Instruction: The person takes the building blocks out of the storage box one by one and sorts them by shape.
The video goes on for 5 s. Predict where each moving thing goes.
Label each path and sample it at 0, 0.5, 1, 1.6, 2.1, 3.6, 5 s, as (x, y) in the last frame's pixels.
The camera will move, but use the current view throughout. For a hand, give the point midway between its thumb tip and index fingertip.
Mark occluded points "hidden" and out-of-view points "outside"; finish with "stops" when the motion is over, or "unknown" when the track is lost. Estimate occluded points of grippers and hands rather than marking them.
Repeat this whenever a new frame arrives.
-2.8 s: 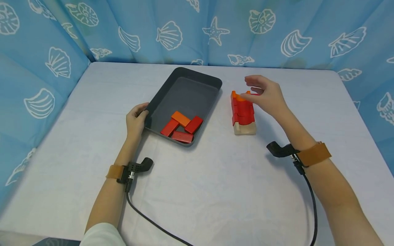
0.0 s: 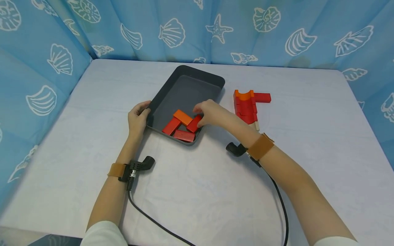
red rectangular block: (195, 124) (195, 123) (193, 123) (191, 122) (191, 119) (205, 105) (244, 100)
right hand: (198, 119) (198, 121) (196, 123) (197, 121) (197, 120) (211, 106) (249, 101)

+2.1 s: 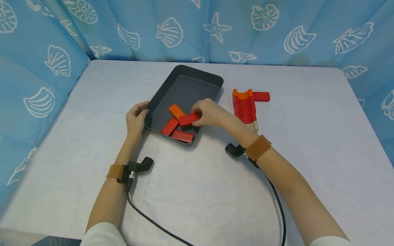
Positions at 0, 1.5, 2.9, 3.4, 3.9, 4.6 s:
red rectangular block: (189, 120) (204, 105) (244, 100) (260, 100) (267, 99) (268, 102)
right hand: (196, 120) (210, 106) (248, 100) (261, 101) (268, 100) (270, 102)

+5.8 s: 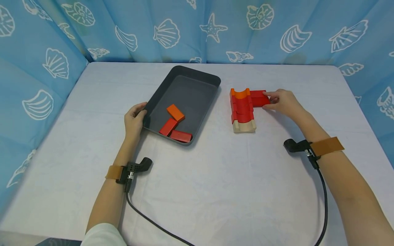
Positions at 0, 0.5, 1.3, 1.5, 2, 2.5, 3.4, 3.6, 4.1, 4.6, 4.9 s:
right hand: (264, 101) (264, 101) (249, 93) (243, 94) (227, 96) (212, 102) (192, 117) (189, 119) (184, 127) stops

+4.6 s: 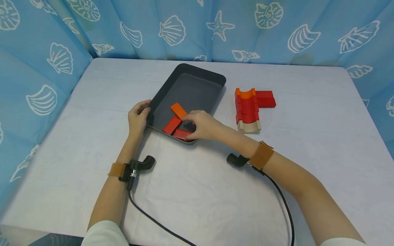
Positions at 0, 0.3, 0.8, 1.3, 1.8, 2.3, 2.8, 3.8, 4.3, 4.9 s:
red rectangular block: (183, 135) (183, 135) (184, 133) (185, 132) (185, 130) (184, 130) (184, 129) (191, 120) (199, 114) (215, 108)
right hand: (187, 129) (187, 129) (189, 130) (193, 133) (192, 131) (191, 130) (192, 130) (197, 121) (204, 115) (221, 109)

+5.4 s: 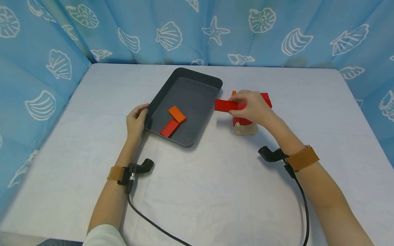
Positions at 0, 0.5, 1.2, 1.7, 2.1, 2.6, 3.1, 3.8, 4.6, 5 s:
red rectangular block: (226, 106) (238, 106) (252, 103) (261, 104) (266, 103) (269, 105) (266, 111) stops
right hand: (231, 107) (242, 107) (256, 105) (262, 106) (268, 105) (271, 108) (268, 113) stops

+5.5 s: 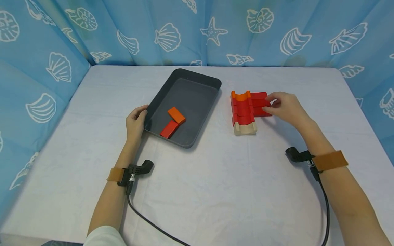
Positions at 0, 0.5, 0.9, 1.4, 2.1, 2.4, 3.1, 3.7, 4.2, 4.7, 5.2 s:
right hand: (265, 106) (258, 104) (252, 102) (240, 102) (221, 104) (212, 106) (195, 111) (184, 115) (179, 120) (175, 126) (175, 126)

